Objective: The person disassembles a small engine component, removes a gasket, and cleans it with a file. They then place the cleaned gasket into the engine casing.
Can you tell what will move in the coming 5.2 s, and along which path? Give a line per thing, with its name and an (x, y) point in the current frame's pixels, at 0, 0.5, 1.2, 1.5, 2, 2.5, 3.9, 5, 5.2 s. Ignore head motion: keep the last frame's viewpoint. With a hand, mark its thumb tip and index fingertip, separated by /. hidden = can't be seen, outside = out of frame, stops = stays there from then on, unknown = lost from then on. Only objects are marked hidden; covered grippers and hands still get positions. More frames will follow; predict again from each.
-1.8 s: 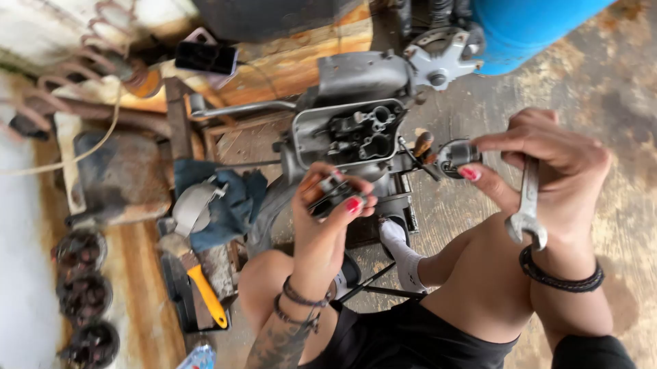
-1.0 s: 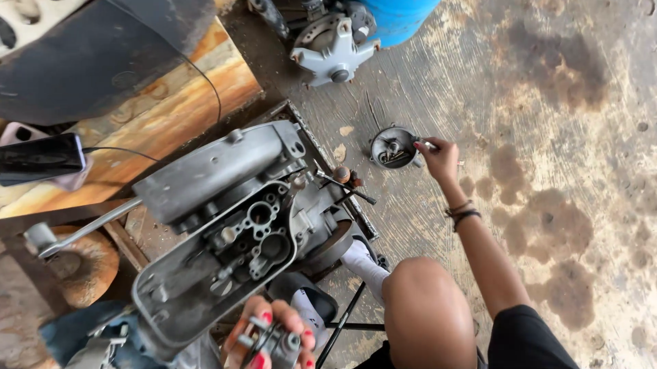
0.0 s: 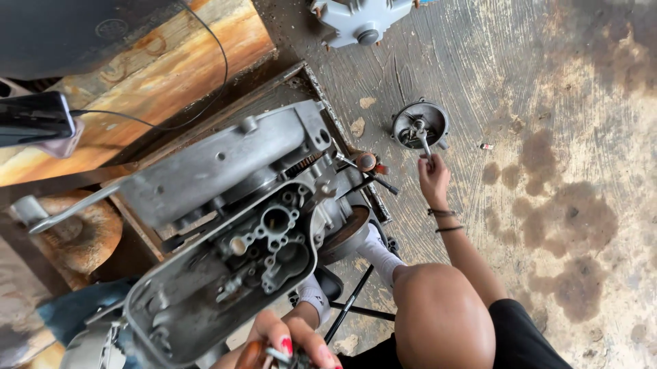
carburetor top with orange float: (279, 360) outside outside outside outside outside outside outside outside
silver open-end wrench: (425, 145) (418, 203) (364, 231) (362, 219) (362, 206) (353, 209) hidden hidden hidden
left hand: outside/(284, 348) outside outside outside outside outside outside outside outside
right hand: (421, 159)/(420, 161) (424, 213)/(420, 204) (386, 202)/(386, 200) (387, 214)/(384, 206) (378, 210)/(375, 196) (369, 202)/(367, 197) outside outside outside

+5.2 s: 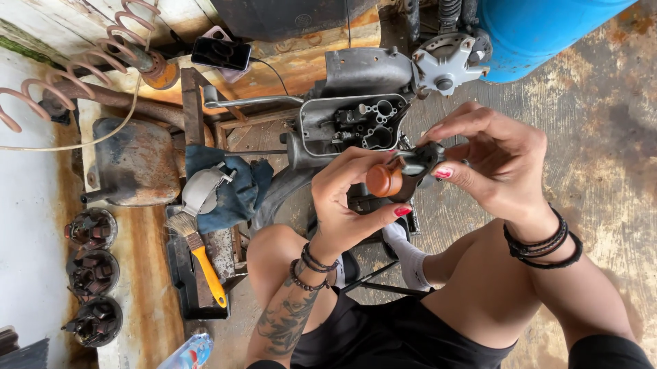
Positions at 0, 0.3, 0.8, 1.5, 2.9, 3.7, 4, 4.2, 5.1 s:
carburetor top with orange float: (403, 170) (400, 168) (399, 185) (395, 173) (374, 174) (288, 162) (281, 161) (271, 166) (318, 173)
thin screwdriver with reddish-brown handle: (432, 156) (432, 156) (432, 156) (432, 156) (432, 156) (432, 156) (435, 157) (433, 155) (518, 59)
thin round brown gasket: hidden hidden hidden hidden hidden (295, 159) (281, 159) (269, 164) (323, 170)
left hand: (409, 206)/(392, 162) (382, 202)/(372, 126) (370, 204)/(406, 152) (398, 213)/(383, 148) (336, 169)/(414, 161) (267, 162)/(297, 142) (254, 154)/(291, 150) (243, 157)/(281, 157) (305, 168)/(330, 161)
right hand: (440, 172)/(435, 136) (430, 161)/(427, 133) (433, 192)/(434, 170) (435, 171)/(441, 151) (436, 186)/(436, 166) (444, 139)/(453, 128) (439, 158)/(451, 155) (437, 158)/(446, 157) (540, 81)/(538, 71)

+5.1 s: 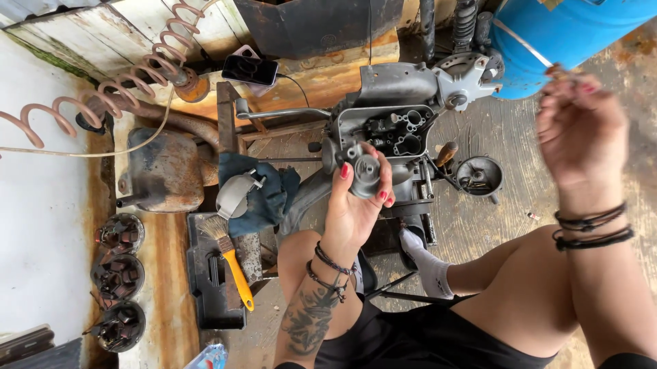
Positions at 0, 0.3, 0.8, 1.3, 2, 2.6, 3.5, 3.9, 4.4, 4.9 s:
carburetor top with orange float: (363, 171) (360, 183) (368, 192) (365, 191) (374, 185) (385, 179) (379, 191) (374, 194) (371, 197) (377, 199)
thin screwdriver with reddish-brown handle: (551, 68) (480, 160) (438, 216) (445, 218) (455, 218) (459, 215) (440, 238) (437, 239) (437, 241) (444, 240)
thin round brown gasket: (368, 168) (363, 187) (375, 199) (372, 197) (393, 193) (394, 195) (395, 197) (391, 199) (389, 198) (396, 200)
left hand: (352, 166)/(374, 161) (340, 161)/(367, 167) (349, 178)/(375, 177) (346, 181)/(370, 175) (379, 181)/(381, 171) (402, 171)/(395, 170) (371, 200)/(378, 179) (368, 206)/(374, 182) (369, 211)/(369, 184) (384, 210)/(373, 187)
right hand: (570, 89)/(568, 79) (485, 182)/(468, 151) (446, 222)/(438, 221) (449, 219)/(448, 221) (457, 227)/(461, 224) (461, 217)/(471, 224) (442, 238)/(434, 237) (440, 241)/(434, 239) (438, 245)/(433, 240) (445, 245)/(447, 255)

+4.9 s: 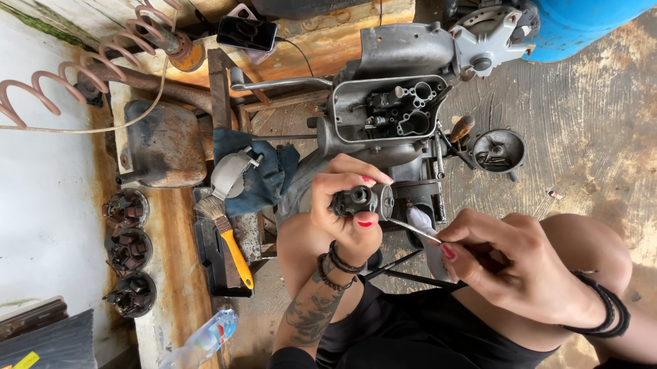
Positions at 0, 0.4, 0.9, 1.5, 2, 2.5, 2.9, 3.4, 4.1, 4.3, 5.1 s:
carburetor top with orange float: (363, 201) (371, 194) (372, 187) (380, 176) (374, 178) (360, 177) (372, 183) (405, 184) (407, 185) (406, 185) (414, 188)
thin screwdriver with reddish-brown handle: (443, 243) (431, 236) (426, 235) (431, 198) (426, 213) (430, 208) (438, 192) (481, 199) (485, 193) (486, 195) (492, 190)
thin round brown gasket: (386, 202) (391, 193) (386, 191) (387, 176) (382, 181) (370, 180) (380, 188) (425, 197) hidden hidden hidden
left hand: (369, 218)/(362, 184) (373, 211)/(362, 182) (351, 196)/(366, 173) (359, 148)/(384, 156) (348, 159)/(376, 159) (333, 167)/(359, 161) (342, 166)/(371, 164) (404, 173)/(415, 170) (416, 179)/(415, 177) (417, 179)/(417, 177) (428, 188)/(423, 178)
right hand: (444, 250)/(445, 260) (430, 239)/(431, 234) (426, 236)/(421, 239) (432, 194)/(429, 188) (419, 214)/(417, 211) (427, 209)/(424, 205) (437, 193)/(435, 190) (423, 219)/(437, 179) (429, 206)/(438, 182) (429, 208)/(439, 183) (437, 208)/(444, 187)

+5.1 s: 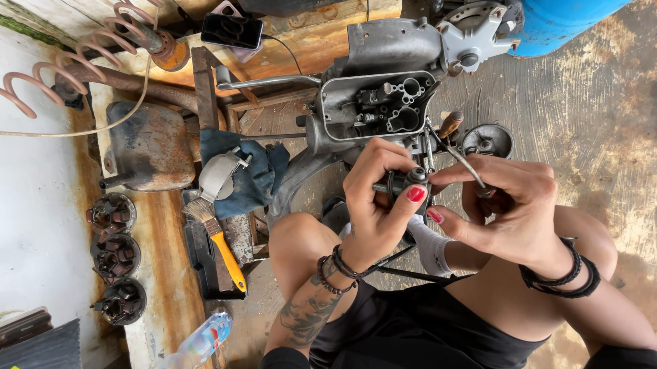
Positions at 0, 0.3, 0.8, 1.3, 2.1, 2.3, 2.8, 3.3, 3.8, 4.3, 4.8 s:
carburetor top with orange float: (404, 187) (410, 188) (402, 181) (406, 180) (401, 180) (363, 182) (356, 184) (362, 180) (367, 175) (373, 174) (367, 170)
thin screwdriver with reddish-brown handle: (481, 186) (480, 192) (479, 190) (477, 192) (478, 190) (443, 204) (432, 206) (440, 202) hidden hidden hidden
thin round brown gasket: hidden hidden hidden hidden hidden (369, 189) (366, 191) (379, 186) (379, 178) (383, 175) (383, 170)
left hand: (418, 186)/(413, 176) (427, 186)/(417, 173) (412, 172)/(411, 173) (419, 168)/(415, 174) (406, 174)/(412, 170) (336, 171)/(361, 161) (330, 177)/(357, 166) (348, 178)/(364, 163) (347, 156)/(369, 154) (352, 144)/(377, 153) (346, 153)/(365, 151)
right hand: (428, 205)/(434, 185) (443, 199)/(436, 184) (418, 217)/(434, 182) (423, 215)/(433, 182) (437, 201)/(433, 180) (436, 210)/(416, 195) (426, 209)/(406, 193) (430, 204)/(413, 195) (412, 206)/(386, 187) (420, 201)/(385, 183) (419, 195)/(389, 166)

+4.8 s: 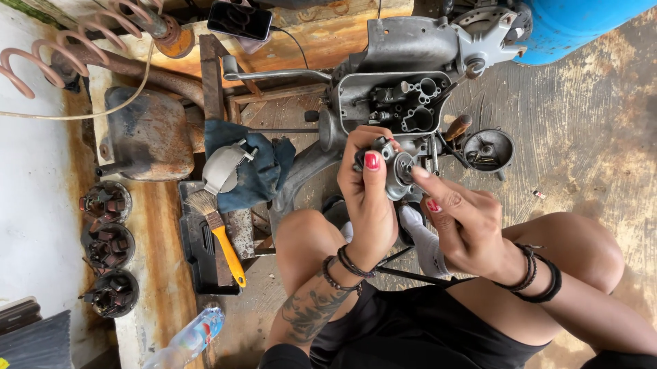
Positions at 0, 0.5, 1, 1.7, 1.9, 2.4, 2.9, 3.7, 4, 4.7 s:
carburetor top with orange float: (393, 167) (389, 179) (394, 192) (344, 121) (356, 107) (414, 108) (408, 110) (401, 108) (403, 101) (403, 101)
thin screwdriver with reddish-brown handle: hidden hidden (439, 208) (552, 145) (556, 136) (594, 136) (604, 131) (591, 130) (513, 160) (484, 152)
thin round brown gasket: (406, 168) (414, 182) (426, 188) (556, 96) (557, 88) (589, 94) (601, 88) (582, 88) (486, 135) (393, 138)
left hand: (371, 149)/(388, 149) (394, 181)/(397, 159) (415, 208)/(400, 172) (311, 122)/(331, 96) (349, 106)/(352, 85) (414, 101)/(411, 94) (409, 134)/(414, 95) (401, 109)/(393, 95) (459, 148)/(456, 103) (400, 140)/(405, 137)
right hand: (438, 196)/(413, 165) (445, 205)/(420, 178) (445, 217)/(426, 187) (553, 150)/(582, 89) (555, 144)/(586, 86) (591, 149)/(617, 87) (604, 143)/(624, 79) (591, 138)/(603, 75) (523, 169)/(492, 121) (488, 140)/(476, 142)

